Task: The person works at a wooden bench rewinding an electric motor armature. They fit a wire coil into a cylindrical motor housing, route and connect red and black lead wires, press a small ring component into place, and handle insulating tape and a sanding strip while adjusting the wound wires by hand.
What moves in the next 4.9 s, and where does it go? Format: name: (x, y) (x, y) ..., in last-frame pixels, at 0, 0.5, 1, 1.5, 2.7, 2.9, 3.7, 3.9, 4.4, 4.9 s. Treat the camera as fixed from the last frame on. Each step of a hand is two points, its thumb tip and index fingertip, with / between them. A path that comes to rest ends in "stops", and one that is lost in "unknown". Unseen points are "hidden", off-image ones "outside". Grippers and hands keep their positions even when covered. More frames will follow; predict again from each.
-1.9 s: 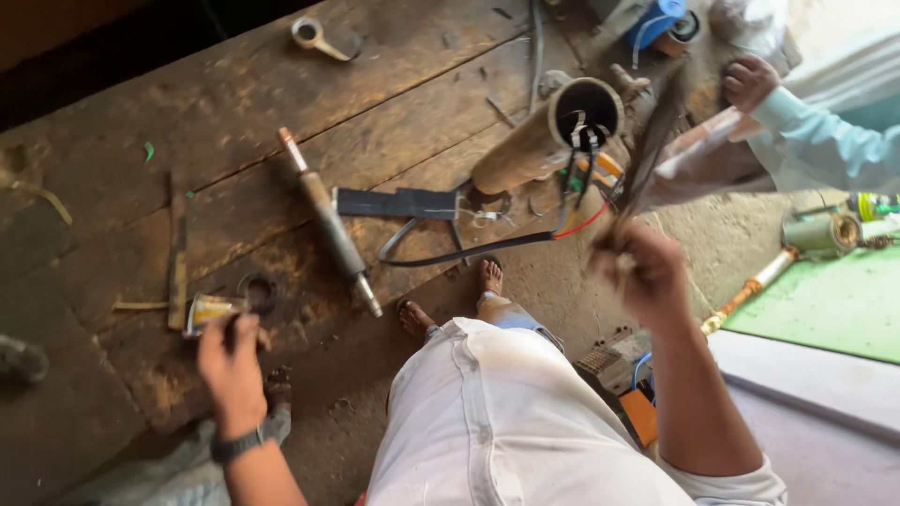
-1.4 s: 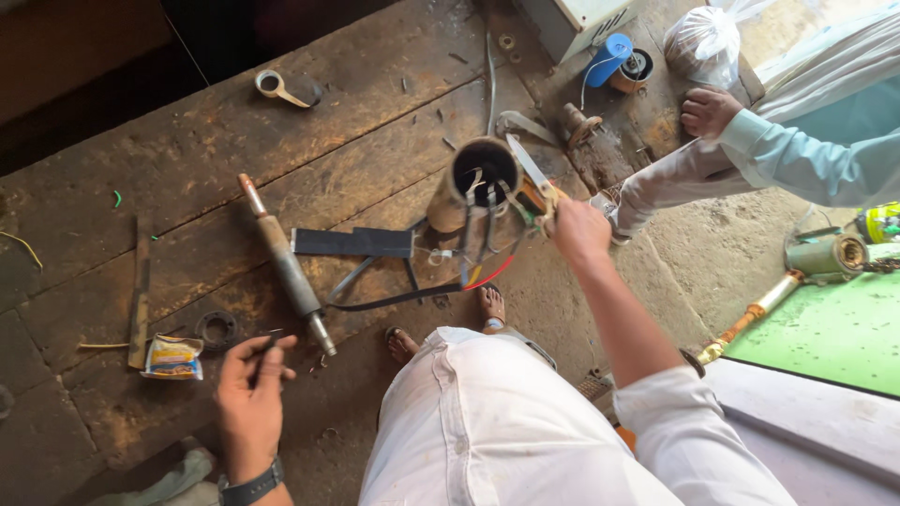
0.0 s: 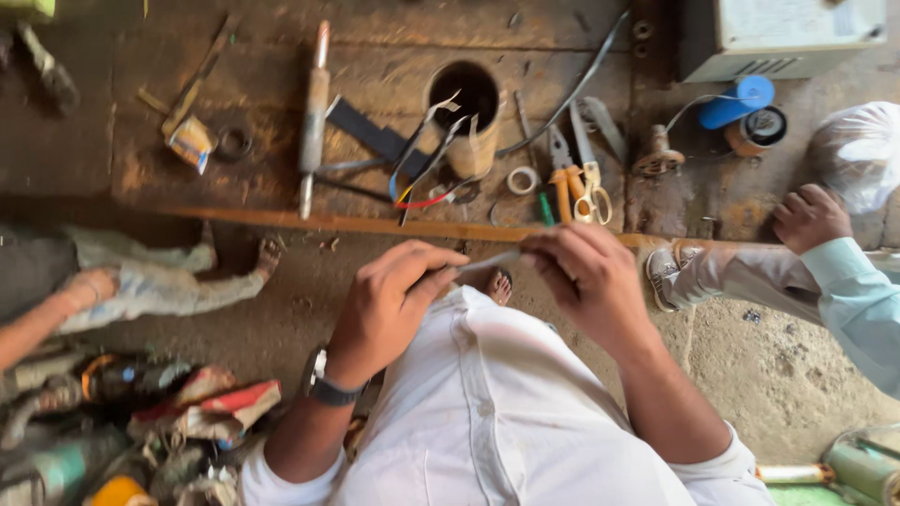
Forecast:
narrow black tape strip with backing: (489, 261) (468, 249) (434, 265) (419, 282) (438, 247) (450, 247) (446, 263) (461, 270) (559, 248) (494, 230)
black cable with colored lead wires: (397, 202) (397, 202) (397, 202) (397, 202) (397, 202) (397, 202) (397, 202) (397, 202) (397, 202) (383, 171)
left hand: (451, 274)/(453, 262) (455, 256)/(465, 250) (413, 270)/(419, 261) (409, 294)/(410, 268) (436, 283)/(438, 269) (444, 288)/(451, 273) (448, 309)/(445, 297) (466, 317)/(461, 308) (452, 258)/(439, 240) (420, 208)/(432, 174)
right hand: (526, 256)/(526, 240) (475, 259)/(477, 242) (445, 279)/(447, 260) (442, 298)/(441, 278) (452, 290)/(456, 268) (454, 294)/(470, 268) (476, 315)/(470, 290) (507, 288)/(505, 283) (575, 228)/(582, 215) (507, 217)/(505, 204)

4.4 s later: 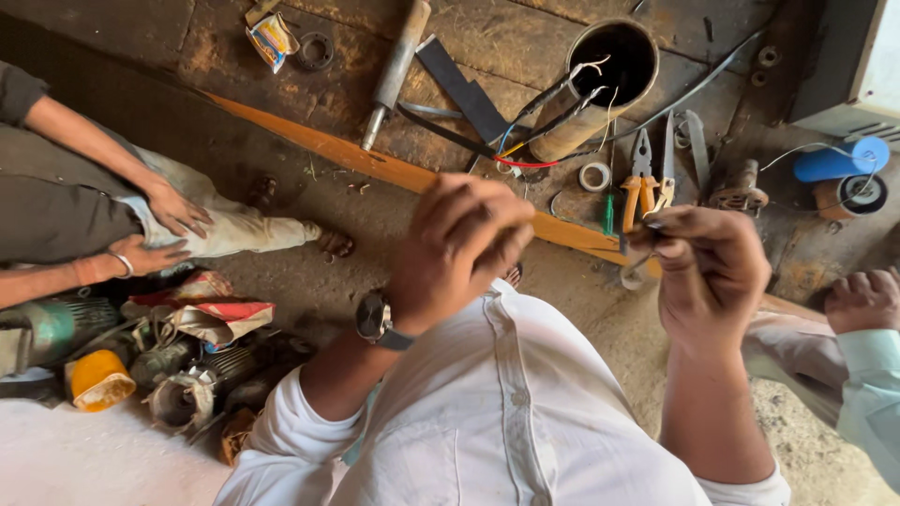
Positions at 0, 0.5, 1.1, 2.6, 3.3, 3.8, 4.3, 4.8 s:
narrow black tape strip with backing: (636, 253) (569, 216) (555, 196) (557, 156) (551, 181) (566, 163) (553, 156) (539, 207)
black cable with colored lead wires: (496, 156) (492, 121) (515, 126) (511, 128) (514, 130) (526, 119) (516, 108) (515, 109)
left hand: (529, 232)/(527, 209) (511, 171)/(537, 140) (534, 175)/(542, 149) (543, 185)/(538, 161) (539, 191)/(539, 155) (533, 195)/(545, 163) (539, 181)/(541, 153) (523, 168)/(533, 152)
right hand: (661, 239)/(672, 227) (587, 207)/(590, 193) (557, 188)/(552, 174) (557, 142)/(565, 132) (567, 171)/(561, 148) (574, 162)/(561, 136) (581, 152)/(557, 124) (549, 177)/(549, 195)

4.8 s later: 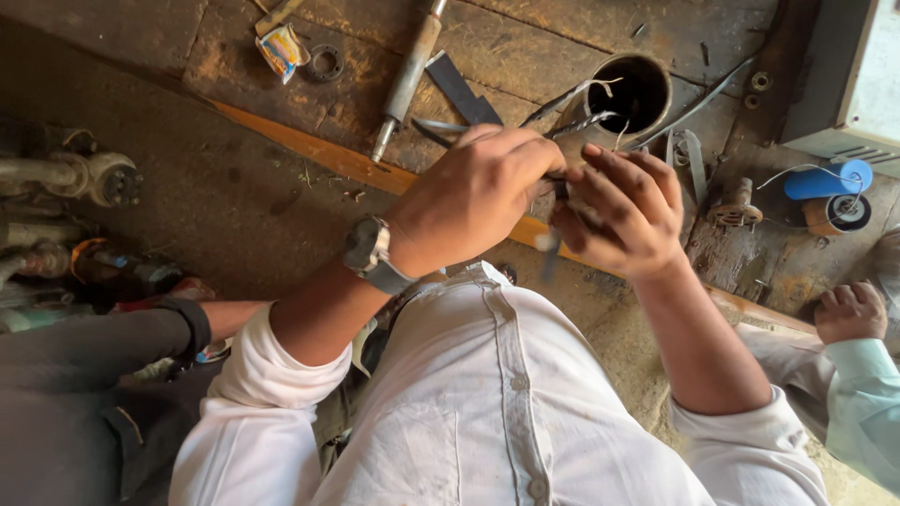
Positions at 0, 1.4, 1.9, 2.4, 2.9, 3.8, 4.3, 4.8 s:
narrow black tape strip with backing: (554, 222) (573, 173) (551, 217) (563, 209) (568, 146) (569, 188) (568, 204) (581, 126)
black cable with colored lead wires: (537, 129) (547, 127) (526, 131) (533, 134) (519, 143) (535, 137) (522, 130) (517, 136)
left hand: (540, 185)/(551, 170) (546, 193)/(553, 173) (547, 184)/(554, 162) (531, 190)/(555, 163) (542, 199)/(556, 170) (557, 195)/(552, 175) (543, 187)/(547, 168) (537, 184)/(555, 149)
right hand: (564, 194)/(565, 210) (569, 175)/(559, 191) (553, 243)/(556, 224) (565, 198)/(560, 215) (587, 126)/(581, 116) (591, 172)/(586, 163) (564, 198)/(571, 208) (589, 114)/(582, 102)

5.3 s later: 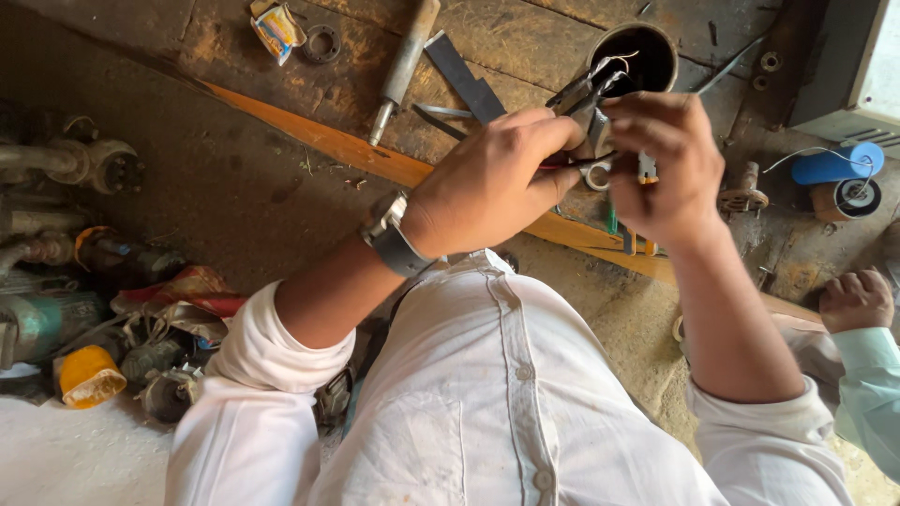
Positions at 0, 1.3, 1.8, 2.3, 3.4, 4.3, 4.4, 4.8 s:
narrow black tape strip with backing: (596, 141) (578, 94) (589, 123) (576, 163) (584, 96) (591, 119) (581, 111) (583, 94)
black cable with colored lead wires: (554, 110) (529, 114) (557, 100) (559, 98) (534, 110) stops
left hand: (572, 178)/(570, 150) (565, 172)/(574, 132) (576, 174)/(567, 151) (562, 153)/(572, 134) (563, 164)/(582, 132) (559, 177)/(565, 135) (552, 175)/(560, 136) (565, 161)/(576, 131)
right hand: (624, 143)/(622, 124) (599, 106)/(601, 90) (616, 147)/(618, 131) (576, 165)/(590, 171) (609, 97)/(619, 91) (612, 113)/(609, 109) (604, 104)/(600, 96) (613, 100)/(617, 88)

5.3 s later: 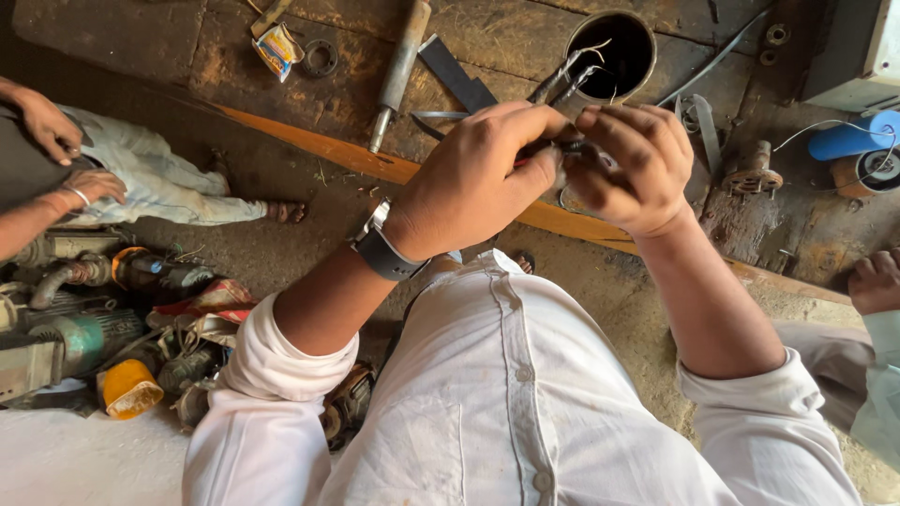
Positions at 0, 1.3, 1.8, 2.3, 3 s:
narrow black tape strip with backing: (565, 160) (567, 166) (580, 100) (574, 105) (594, 128)
black cable with colored lead wires: (543, 96) (541, 90) (517, 97) (529, 86) (520, 96)
right hand: (554, 155)/(573, 161) (565, 140)/(575, 143) (606, 91)/(600, 88) (613, 119)/(602, 93) (601, 114)/(604, 108)

